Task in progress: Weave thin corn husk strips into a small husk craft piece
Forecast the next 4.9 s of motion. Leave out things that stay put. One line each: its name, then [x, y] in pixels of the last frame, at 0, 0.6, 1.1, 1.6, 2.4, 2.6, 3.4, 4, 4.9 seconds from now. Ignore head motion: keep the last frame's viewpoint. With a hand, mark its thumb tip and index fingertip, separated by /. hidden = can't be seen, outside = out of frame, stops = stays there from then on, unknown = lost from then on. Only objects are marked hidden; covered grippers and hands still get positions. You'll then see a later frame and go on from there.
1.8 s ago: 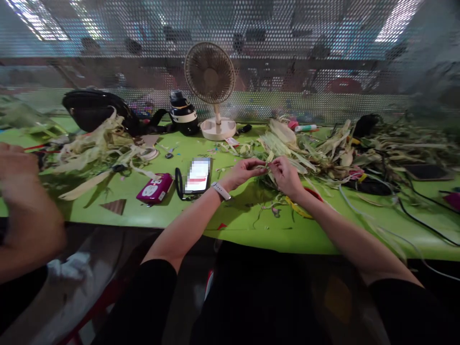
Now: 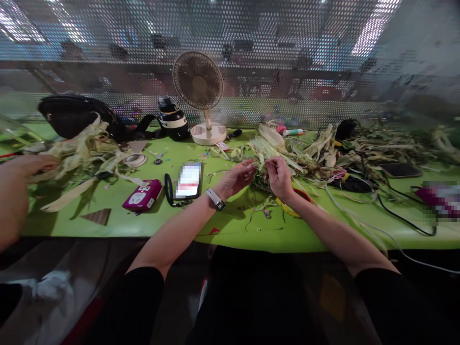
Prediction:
left hand: [254, 166]/[252, 162] [261, 166]/[260, 170] [261, 171]/[255, 165] [255, 167]/[254, 164] [256, 176]/[259, 173] [253, 169]/[255, 172] [258, 163]/[251, 172] [255, 163]/[249, 168] [250, 160]/[248, 165]
right hand: [267, 162]/[267, 165] [261, 168]/[262, 169] [261, 165]/[263, 169] [250, 173]/[254, 168] [260, 166]/[260, 167] [260, 167]/[259, 168] stops

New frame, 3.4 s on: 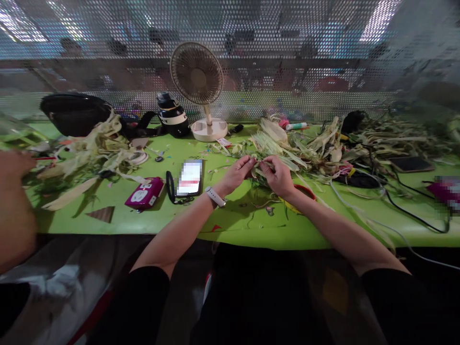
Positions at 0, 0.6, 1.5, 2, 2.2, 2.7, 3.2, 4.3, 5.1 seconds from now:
left hand: [260, 159]/[252, 168] [256, 159]/[251, 163] [252, 156]/[249, 161] [261, 167]/[251, 164] [252, 156]/[243, 159] [258, 161]/[252, 166] [255, 159]/[250, 162] [261, 165]/[251, 165] [255, 159]/[248, 168]
right hand: [259, 162]/[261, 165] [258, 162]/[264, 166] [258, 164]/[263, 166] [262, 156]/[267, 169] [260, 159]/[261, 160] [263, 157]/[262, 154] [256, 163]/[261, 161] stops

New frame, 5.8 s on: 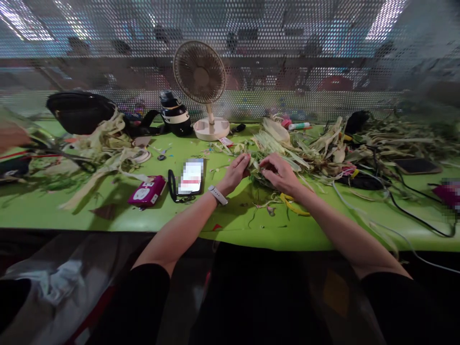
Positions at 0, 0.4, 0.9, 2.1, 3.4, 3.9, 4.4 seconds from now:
small woven corn husk piece: [254, 161] [254, 165] [252, 162] [257, 161] [264, 177] [261, 165] [259, 165]
left hand: [250, 157]/[249, 163] [253, 155]/[249, 165] [249, 149]/[249, 157] [258, 164]/[258, 170] [268, 182]/[265, 188] [268, 174]/[263, 181] [262, 167]/[258, 174]
right hand: [262, 171]/[260, 169] [250, 178]/[260, 177] [253, 171]/[264, 174] [259, 162]/[265, 169] [260, 161]/[264, 165] [262, 158]/[266, 167] [259, 163]/[267, 169]

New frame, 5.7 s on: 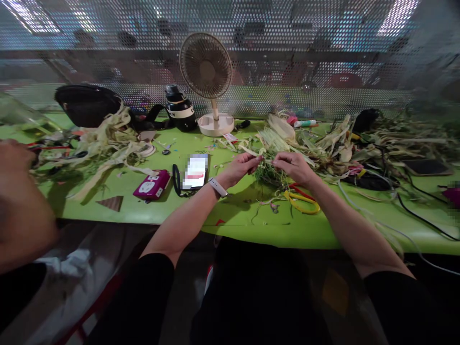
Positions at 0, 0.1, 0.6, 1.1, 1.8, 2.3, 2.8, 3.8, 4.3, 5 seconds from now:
small woven corn husk piece: [257, 155] [255, 153] [257, 155] [256, 154] [257, 154] [264, 157] [264, 158] [263, 156] [263, 156] [269, 165]
left hand: [265, 156]/[259, 164] [263, 153]/[256, 165] [263, 158]/[255, 164] [261, 155]/[254, 162] [259, 152]/[254, 161] [264, 157]/[262, 162] [262, 158]/[258, 155] [265, 156]/[262, 163] [265, 157]/[262, 161] [272, 172]/[267, 178]
right hand: [271, 163]/[277, 170] [269, 165]/[275, 172] [266, 155]/[272, 165] [267, 154]/[270, 163] [263, 159]/[266, 163] [267, 156]/[269, 161] [263, 160]/[266, 162] [262, 162]/[263, 165] [265, 159]/[268, 159] [270, 153]/[268, 156]

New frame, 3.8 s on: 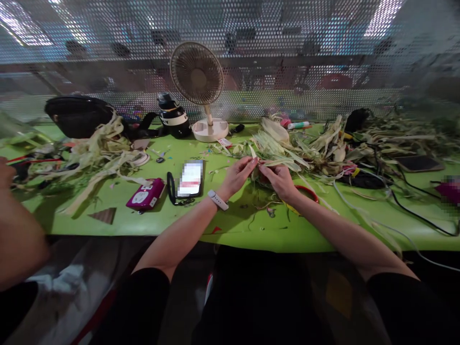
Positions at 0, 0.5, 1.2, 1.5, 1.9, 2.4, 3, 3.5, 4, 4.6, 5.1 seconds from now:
small woven corn husk piece: [257, 160] [258, 160] [264, 169] [259, 162] [257, 163] [255, 163] [256, 162] [261, 165] [263, 166] [266, 169] [263, 164]
left hand: [260, 161]/[257, 168] [259, 162]/[257, 165] [268, 176]/[263, 183] [263, 166]/[265, 172] [255, 161]/[256, 164] [259, 165]/[258, 170] [258, 164]/[258, 168] [259, 168]/[262, 158] [262, 166]/[261, 156] [262, 166]/[260, 157] [253, 156]/[256, 164]
right hand: [256, 167]/[258, 170] [260, 164]/[263, 163] [264, 157]/[263, 160] [271, 150]/[268, 161] [260, 161]/[269, 170] [257, 169]/[265, 173] [262, 170]/[268, 174] [262, 170]/[267, 165] [262, 169]/[263, 169] [266, 171]/[264, 173] [265, 166]/[264, 166]

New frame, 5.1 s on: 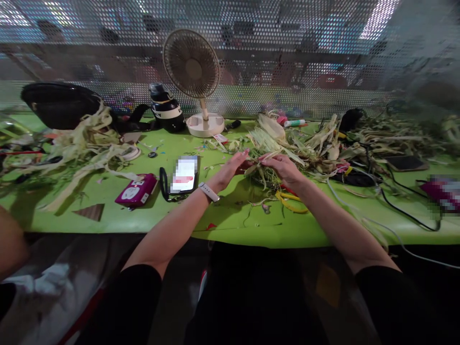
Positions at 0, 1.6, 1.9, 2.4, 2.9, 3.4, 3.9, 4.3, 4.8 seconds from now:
left hand: [249, 153]/[252, 161] [253, 157]/[252, 162] [257, 163]/[252, 160] [256, 162]/[254, 155] [257, 161]/[254, 162] [253, 168]/[249, 170] [251, 160]/[251, 163] [255, 162]/[252, 159] [255, 160]/[248, 166]
right hand: [260, 163]/[259, 163] [260, 161]/[260, 157] [259, 159]/[260, 157] [259, 159]/[257, 144] [259, 158]/[260, 158] [255, 160]/[259, 163] [267, 146]/[269, 151] [250, 167]/[253, 171] [256, 161]/[259, 168]

